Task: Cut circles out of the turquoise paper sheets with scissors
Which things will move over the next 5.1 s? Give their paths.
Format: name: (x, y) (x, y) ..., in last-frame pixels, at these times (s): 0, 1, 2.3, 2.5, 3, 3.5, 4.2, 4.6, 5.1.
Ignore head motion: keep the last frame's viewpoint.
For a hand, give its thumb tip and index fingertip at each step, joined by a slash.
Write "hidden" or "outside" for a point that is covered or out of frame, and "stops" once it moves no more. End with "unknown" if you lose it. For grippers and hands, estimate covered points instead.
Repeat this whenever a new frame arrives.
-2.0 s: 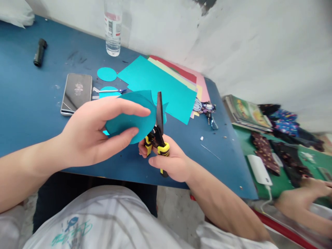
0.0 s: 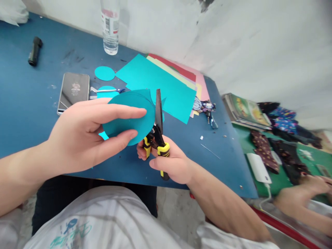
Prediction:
left hand: (128, 126)/(144, 119) (125, 127)/(144, 120) (125, 129)/(145, 117) (123, 125)/(143, 111) (120, 126)/(141, 108) (121, 128)/(143, 109) (124, 124)/(137, 104) stops
right hand: (144, 165)/(142, 149) (147, 167)/(144, 152) stops

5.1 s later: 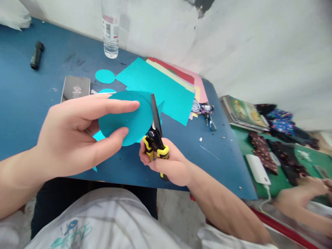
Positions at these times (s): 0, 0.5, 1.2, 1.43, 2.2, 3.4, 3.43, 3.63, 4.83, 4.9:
turquoise paper circle: (126, 119) (125, 117) (124, 117) (122, 118) (120, 118) stops
left hand: (125, 128)/(136, 108) (123, 126)/(134, 104) (122, 126)/(134, 105) (119, 125)/(132, 104) (145, 119)/(152, 62) (112, 122)/(131, 101) (112, 122)/(131, 101) (111, 122)/(129, 100) (105, 119)/(123, 102) (104, 118)/(123, 101)
right hand: (147, 168)/(145, 156) (147, 168)/(146, 156) (148, 169)/(147, 157) (148, 169)/(148, 158) (150, 170)/(149, 158) stops

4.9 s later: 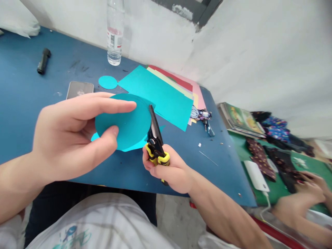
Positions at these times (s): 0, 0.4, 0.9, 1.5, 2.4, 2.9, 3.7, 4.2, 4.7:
turquoise paper circle: (123, 122) (122, 121) (126, 125) (131, 129) (128, 131) stops
left hand: (109, 123)/(127, 108) (119, 126)/(133, 99) unknown
right hand: (147, 173)/(152, 165) (148, 174)/(152, 166) (152, 177)/(149, 163) stops

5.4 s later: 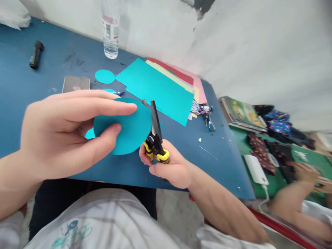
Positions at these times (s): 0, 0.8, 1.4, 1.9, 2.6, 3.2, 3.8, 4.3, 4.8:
left hand: (113, 124)/(128, 110) (115, 124)/(127, 111) (111, 122)/(125, 110) (147, 126)/(157, 71) (115, 125)/(127, 112) (122, 124)/(130, 109) (118, 126)/(129, 112) (114, 125)/(131, 109) (117, 124)/(130, 110)

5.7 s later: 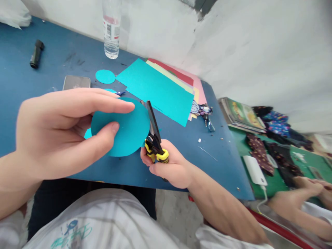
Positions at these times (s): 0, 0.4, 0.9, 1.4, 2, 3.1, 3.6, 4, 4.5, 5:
turquoise paper circle: (120, 127) (120, 126) (119, 126) (119, 126) (120, 126) (116, 123) stops
left hand: (116, 123)/(128, 108) (114, 124)/(126, 108) (115, 123)/(129, 106) (115, 122)/(129, 107) (115, 124)/(128, 108) (114, 123)/(125, 103) (114, 123)/(125, 101) (111, 120)/(127, 102) (108, 118)/(126, 102) (108, 122)/(127, 103)

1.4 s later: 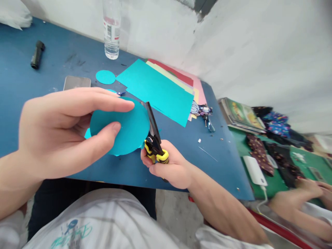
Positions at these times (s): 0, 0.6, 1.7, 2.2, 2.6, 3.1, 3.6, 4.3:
turquoise paper circle: (120, 126) (120, 126) (117, 123) (115, 121) (114, 122) (114, 122) (114, 123) (113, 119)
left hand: (115, 122)/(129, 107) (115, 124)/(129, 108) (115, 123)/(125, 103) (114, 122)/(126, 101) (111, 120)/(128, 102) (108, 118)/(126, 102) (108, 122)/(128, 103) (110, 124)/(132, 97)
right hand: (149, 173)/(152, 164) (149, 174)/(152, 165) (151, 174)/(153, 164) (152, 174)/(153, 164) (149, 173)/(152, 164) (148, 173)/(151, 164) (147, 172)/(152, 165) (147, 166)/(150, 158)

